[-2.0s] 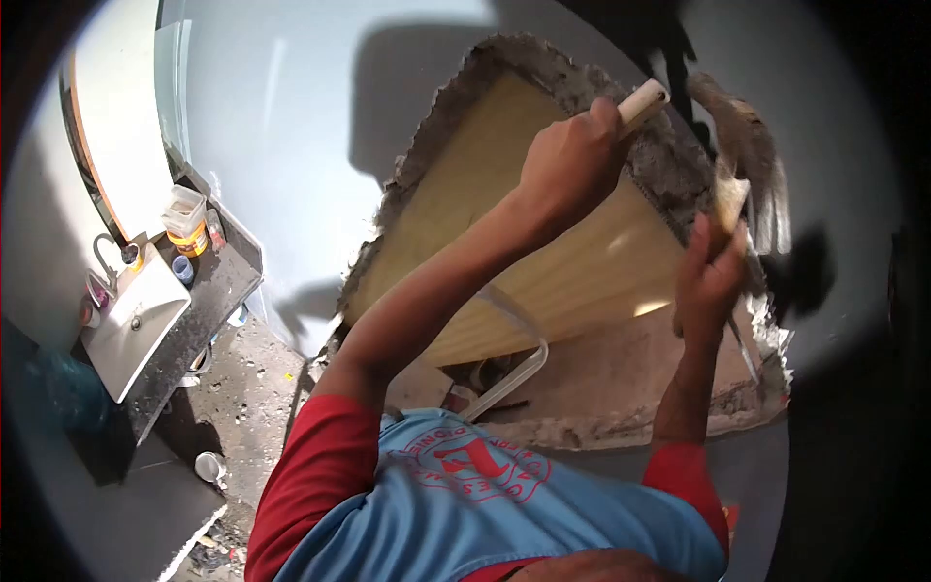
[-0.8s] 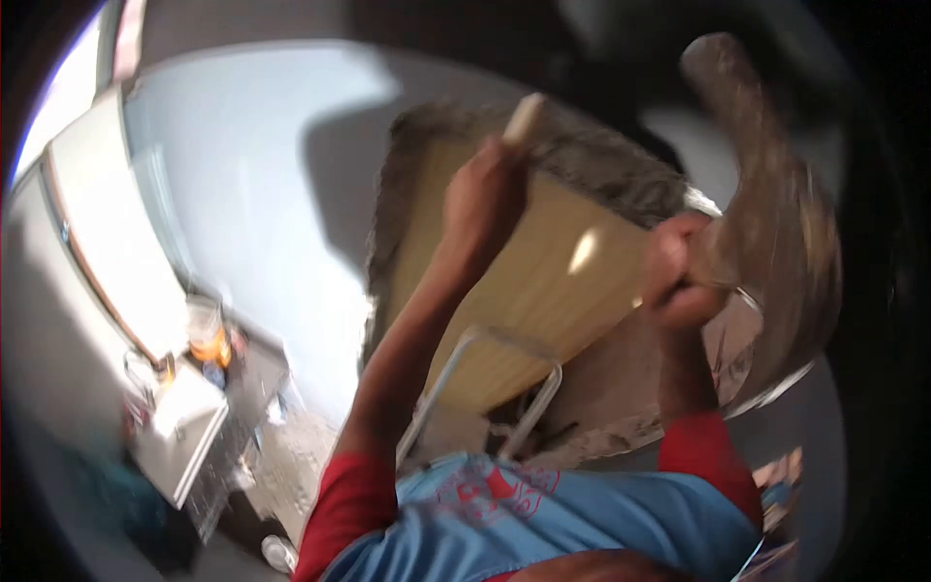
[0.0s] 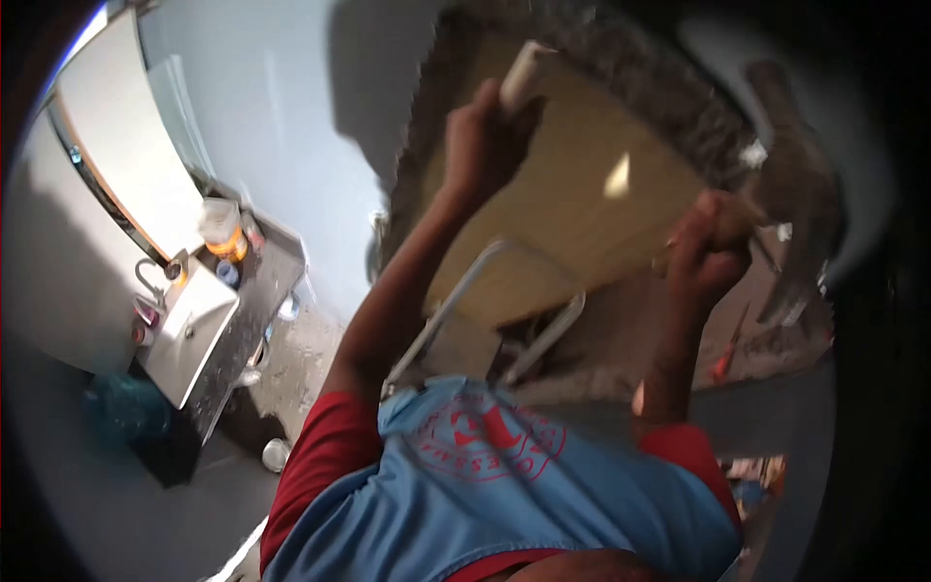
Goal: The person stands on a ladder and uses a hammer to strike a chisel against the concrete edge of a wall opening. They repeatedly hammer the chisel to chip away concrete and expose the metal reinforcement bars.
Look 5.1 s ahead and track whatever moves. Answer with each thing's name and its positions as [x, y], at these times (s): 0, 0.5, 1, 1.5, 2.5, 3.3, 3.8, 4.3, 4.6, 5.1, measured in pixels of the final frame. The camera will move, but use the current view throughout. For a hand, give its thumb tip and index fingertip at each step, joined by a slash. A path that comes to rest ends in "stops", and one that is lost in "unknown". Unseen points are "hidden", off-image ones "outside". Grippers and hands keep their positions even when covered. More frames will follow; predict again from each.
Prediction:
claw hammer with wooden handle: [749, 215] [577, 387] [528, 379] [523, 381] [508, 424] [649, 304] [685, 263] [693, 244] [706, 250] [693, 230]
thin chisel with pale tube handle: [519, 80] [456, 236] hidden hidden [476, 236] [472, 158] [636, 108] [678, 102] stops
left hand: [539, 100]/[505, 108] [476, 244]/[467, 249] [483, 261]/[486, 262] [478, 270]/[480, 264] [479, 236]/[481, 256] [490, 172]/[472, 164] [616, 119]/[616, 94] [664, 120]/[657, 96] [665, 113]/[655, 91] [659, 115]/[640, 94]
right hand: [687, 195]/[689, 187] [591, 361]/[579, 366] [549, 353]/[534, 350] [534, 352]/[526, 363] [521, 404]/[515, 410] [641, 297]/[639, 287] [660, 268]/[656, 240] [685, 244]/[659, 224] [690, 244]/[663, 220] [671, 217]/[649, 198]

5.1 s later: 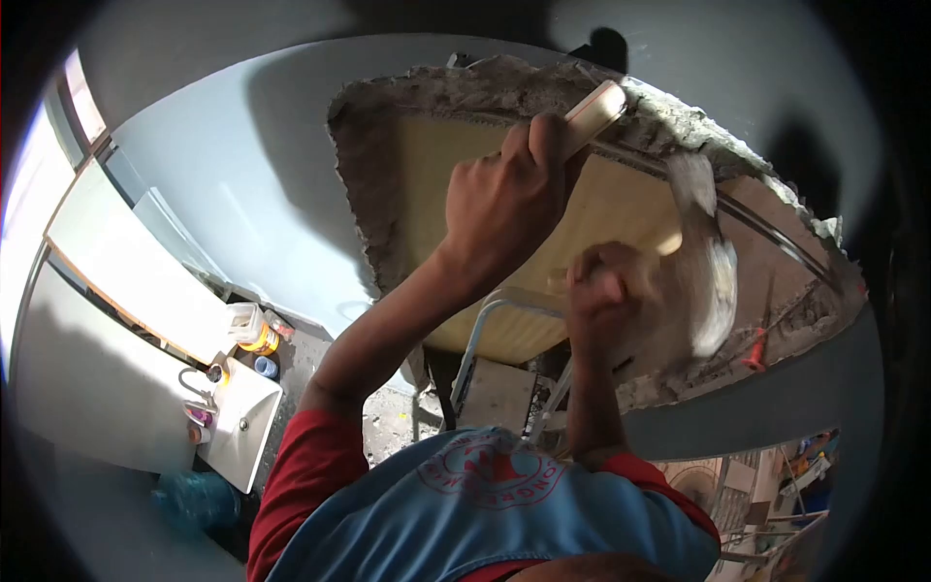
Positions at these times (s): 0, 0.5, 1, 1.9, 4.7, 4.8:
claw hammer with wooden handle: [655, 281] [656, 241] [654, 279] [683, 306] [553, 359] [587, 377]
left hand: [578, 151]/[543, 138] [573, 152]/[535, 143] [582, 150]/[538, 147] [573, 147]/[535, 140] [638, 177]/[638, 141] [609, 171]/[606, 137]
right hand: [618, 281]/[597, 254] [625, 243]/[610, 259] [592, 258]/[588, 259] [612, 275]/[598, 266] [517, 373]/[518, 366] [556, 374]/[551, 369]

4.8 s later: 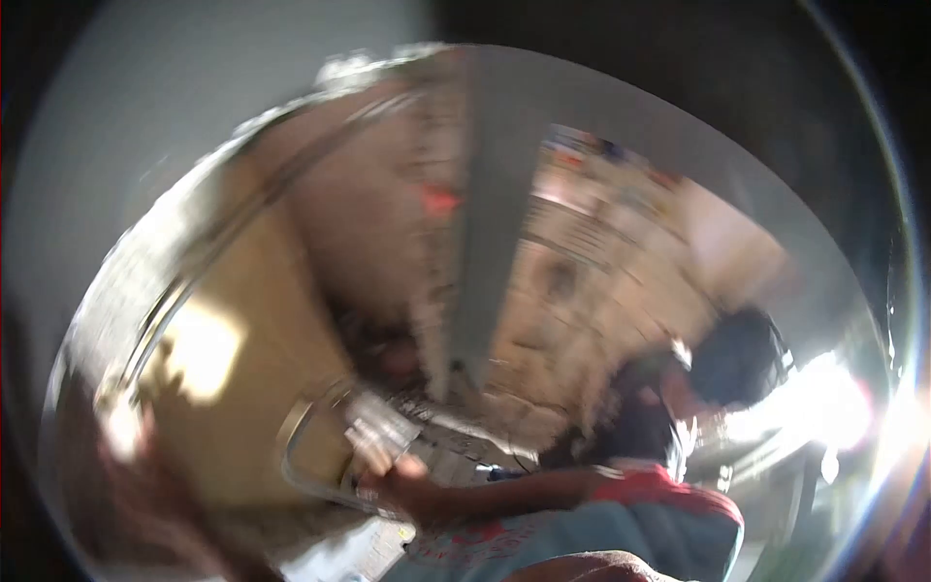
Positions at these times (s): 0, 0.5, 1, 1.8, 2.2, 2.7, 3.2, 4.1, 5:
claw hammer with wooden handle: [375, 444] [377, 427] [355, 455] [309, 412] [223, 395] [229, 394] [312, 457] [186, 410] [313, 453]
thin chisel with pale tube handle: [119, 407] [127, 419] [140, 500] [103, 475] [102, 475] [99, 481] [125, 472] [95, 454] [95, 455]
left hand: [157, 410]/[125, 404] [149, 436]/[129, 450] [160, 507]/[143, 520] [129, 486]/[120, 515] [129, 487]/[122, 517] [121, 484]/[112, 504] [153, 485]/[135, 507] [120, 466]/[112, 496] [121, 469]/[119, 480]
right hand: [362, 480]/[358, 476] [389, 461]/[359, 414] [398, 484]/[356, 494] [290, 464]/[270, 443] [233, 471]/[225, 444] [224, 468]/[229, 445] [330, 497]/[286, 485] [203, 462]/[204, 437] [325, 490]/[296, 479]

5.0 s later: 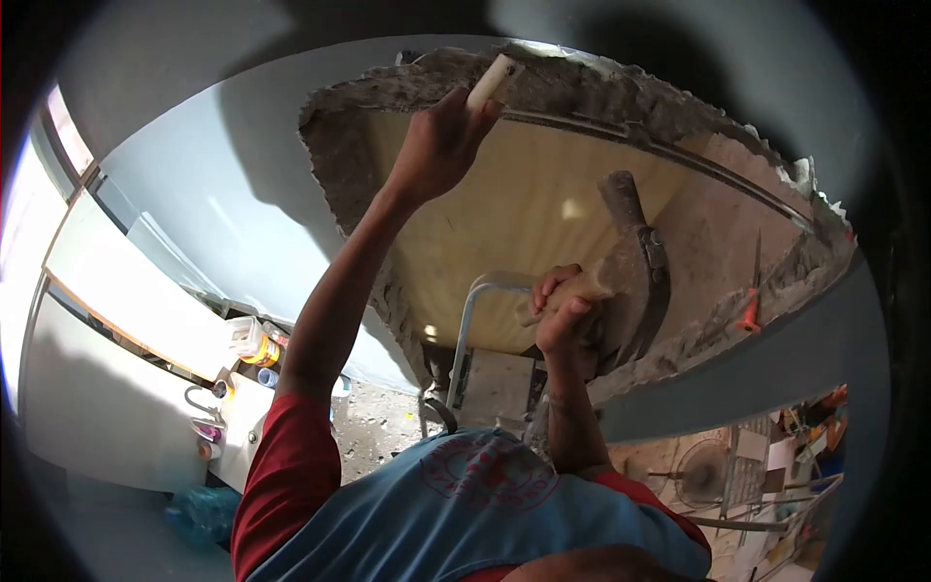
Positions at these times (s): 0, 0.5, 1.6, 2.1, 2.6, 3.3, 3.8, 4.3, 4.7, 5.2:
claw hammer with wooden handle: [599, 284] [603, 298] [603, 203] [640, 327] [590, 174] [582, 367] [563, 391] [641, 353] [681, 374] [650, 311]
thin chisel with pale tube handle: [490, 86] [515, 148] [542, 93] [534, 93] [512, 80] [448, 353] [466, 338] [547, 235] [605, 199] [641, 130]
left hand: [498, 113]/[470, 114] [513, 174]/[487, 151] [540, 122]/[493, 105] [534, 118]/[490, 100] [515, 122]/[479, 110] [449, 364]/[440, 356] [469, 349]/[461, 341] [547, 256]/[540, 230] [601, 223]/[590, 192] [628, 147]/[608, 118]
right hand: [582, 301]/[551, 281] [587, 324]/[556, 299] [550, 233]/[566, 241] [587, 352]/[576, 268] [554, 211]/[568, 219] [557, 357]/[553, 371] [546, 389]/[548, 400] [633, 367]/[611, 340] [662, 389]/[637, 337] [646, 340]/[608, 296]

